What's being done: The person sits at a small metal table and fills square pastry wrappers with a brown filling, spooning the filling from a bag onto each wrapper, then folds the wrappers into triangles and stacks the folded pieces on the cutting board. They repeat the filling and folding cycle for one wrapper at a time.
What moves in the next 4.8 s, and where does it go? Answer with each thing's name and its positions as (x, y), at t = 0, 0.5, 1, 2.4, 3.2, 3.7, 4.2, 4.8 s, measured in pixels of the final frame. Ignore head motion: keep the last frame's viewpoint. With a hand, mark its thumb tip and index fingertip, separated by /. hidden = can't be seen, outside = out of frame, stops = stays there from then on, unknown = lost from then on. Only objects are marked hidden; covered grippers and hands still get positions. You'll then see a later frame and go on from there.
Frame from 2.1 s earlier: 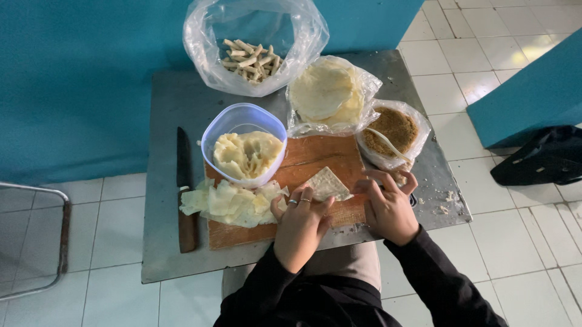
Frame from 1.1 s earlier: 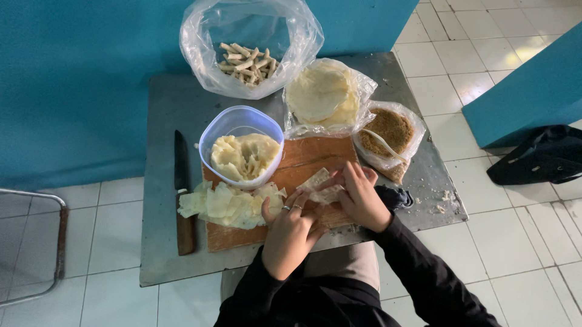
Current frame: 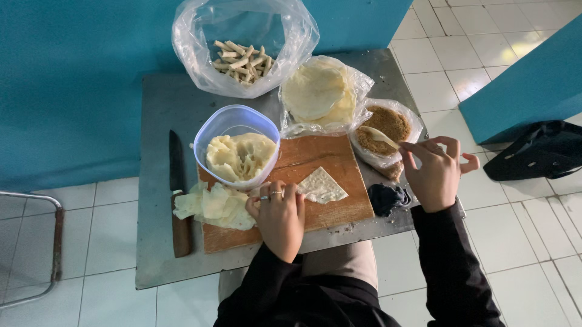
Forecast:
white plastic spoon: (386, 139) (390, 140) (388, 151) (334, 190) (396, 143) (389, 144) (367, 177) (340, 184)
left hand: (302, 195)/(293, 191) (299, 190)/(289, 185) (301, 187)/(300, 184) (300, 186)/(302, 171) (308, 192)/(305, 170) (302, 191)/(300, 171) (301, 191)/(298, 173) (301, 189)/(303, 172)
right hand: (403, 148)/(403, 151) (413, 150)/(413, 144) (418, 160)/(412, 155) (369, 199)/(358, 194) (417, 154)/(415, 153) (413, 154)/(411, 149) (394, 186)/(392, 176) (368, 191)/(364, 184)

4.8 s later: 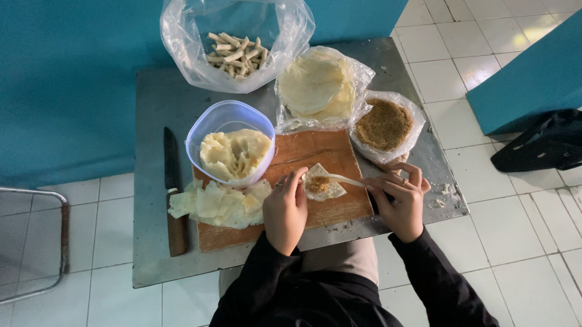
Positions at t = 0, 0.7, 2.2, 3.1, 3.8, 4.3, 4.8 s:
white plastic spoon: (340, 179) (337, 183) (386, 139) stops
left hand: (301, 185)/(303, 168) (300, 187)/(299, 169) (310, 186)/(314, 171) (307, 202)/(325, 175) (299, 194)/(326, 173) (296, 196)/(325, 176) (301, 193)/(327, 175)
right hand: (369, 186)/(366, 179) (369, 191)/(362, 184) (387, 172)/(386, 161) (336, 201)/(343, 169) (318, 207)/(328, 157) (327, 198)/(323, 165) (327, 200)/(326, 164)

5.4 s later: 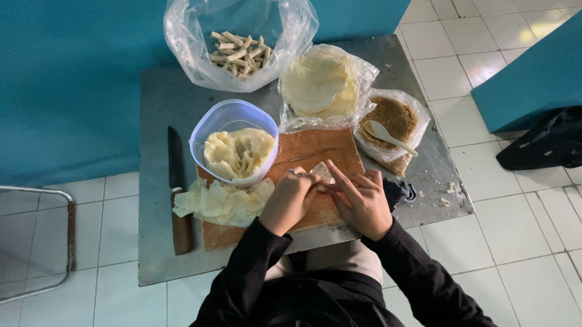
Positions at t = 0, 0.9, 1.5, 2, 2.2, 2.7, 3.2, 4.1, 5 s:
left hand: (316, 187)/(318, 182) (310, 200)/(312, 192) (310, 189)/(319, 179) (310, 185)/(322, 176) (312, 183)/(323, 180) (319, 179)/(320, 178) (314, 185)/(319, 174) (310, 185)/(319, 170) (316, 178)/(320, 173)
right hand: (328, 194)/(330, 159) (331, 188)/(329, 177) (330, 191)/(331, 183) (329, 183)/(327, 179) (334, 184)/(337, 174) (330, 188)/(328, 179) (330, 183)/(330, 180) (330, 183)/(327, 175) (331, 183)/(325, 173)

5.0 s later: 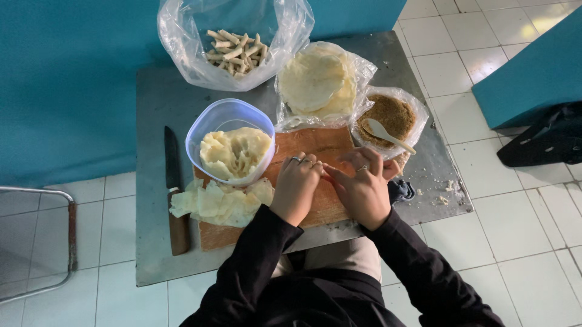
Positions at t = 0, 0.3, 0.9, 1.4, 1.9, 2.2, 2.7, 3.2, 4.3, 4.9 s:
pastry wrapper with filling: (322, 171) (319, 169) (322, 164) (322, 159) (322, 155) (324, 157) (324, 191) (299, 160) hidden hidden
small stack of pastry wrappers: (249, 201) (249, 201) (249, 201) (249, 201) (249, 201) (249, 201) (249, 201) (249, 201) (251, 203) (262, 196)
left hand: (315, 177)/(319, 172) (314, 170)/(318, 167) (311, 177)/(314, 161) (309, 168)/(312, 153) (307, 170)/(312, 152) (309, 170)/(319, 150) (319, 199)/(321, 190) (273, 214)/(268, 198) (219, 215)/(214, 197) (246, 211)/(245, 202)
right hand: (330, 181)/(324, 171) (329, 180)/(325, 171) (330, 173)/(325, 167) (343, 173)/(320, 157) (330, 161)/(320, 140) (330, 159)/(327, 143) (333, 192)/(330, 178) (311, 145)/(305, 142) (282, 214)/(278, 206) (284, 201)/(282, 193)

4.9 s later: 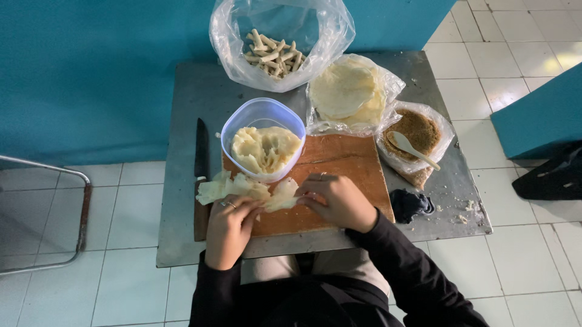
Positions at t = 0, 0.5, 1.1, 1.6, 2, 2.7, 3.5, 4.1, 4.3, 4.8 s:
small stack of pastry wrappers: (282, 195) (291, 192) (275, 211) (291, 223) (288, 221) (293, 210) (279, 212) (332, 213) (321, 208) (325, 203)
torn pastry wrapper piece: hidden hidden hidden (315, 193) (341, 191) (293, 209) (253, 210) (267, 203) stops
left hand: (261, 210)/(261, 201) (275, 218)/(271, 200) (273, 225)/(269, 221) (288, 226)/(289, 213) (280, 227)/(279, 210) (287, 226)/(287, 204) (241, 219)/(244, 209) (305, 217)/(317, 210) (308, 216)/(320, 221) (324, 226)/(333, 228)
right hand: (300, 204)/(298, 196) (306, 198)/(299, 189) (294, 217)/(283, 190) (323, 194)/(325, 178) (343, 183)/(343, 158) (304, 227)/(307, 203) (290, 203)/(279, 178) (343, 215)/(343, 214) (356, 215)/(341, 209) (336, 222)/(334, 211)

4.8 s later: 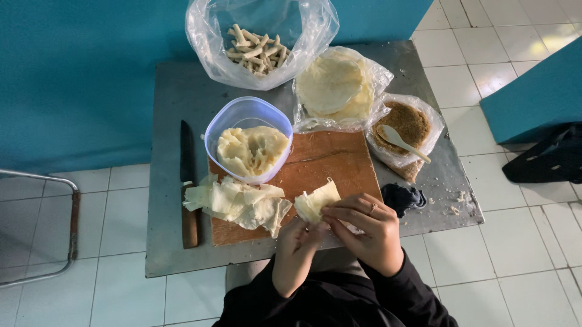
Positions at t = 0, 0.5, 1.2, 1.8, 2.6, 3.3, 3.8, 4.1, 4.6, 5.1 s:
small stack of pastry wrappers: (316, 202) (311, 205) (308, 207) (309, 210) (297, 203) (292, 204) (287, 202) (295, 201) (293, 206) (297, 207)
left hand: (318, 223)/(327, 225) (310, 218)/(322, 220) (295, 221)/(307, 221) (299, 221)/(310, 229) (288, 220)/(299, 219) (274, 217)/(281, 212) (292, 219)/(293, 221) (300, 217)/(301, 224) (306, 217)/(303, 219) (285, 212)/(295, 217)
right hand: (330, 219)/(327, 208) (334, 216)/(335, 209) (344, 196)/(344, 186) (326, 210)/(325, 202) (320, 179)/(317, 169) (340, 182)/(330, 177) (328, 199)/(322, 195) (313, 210)/(307, 202) (306, 217)/(308, 208) (318, 210)/(320, 202)

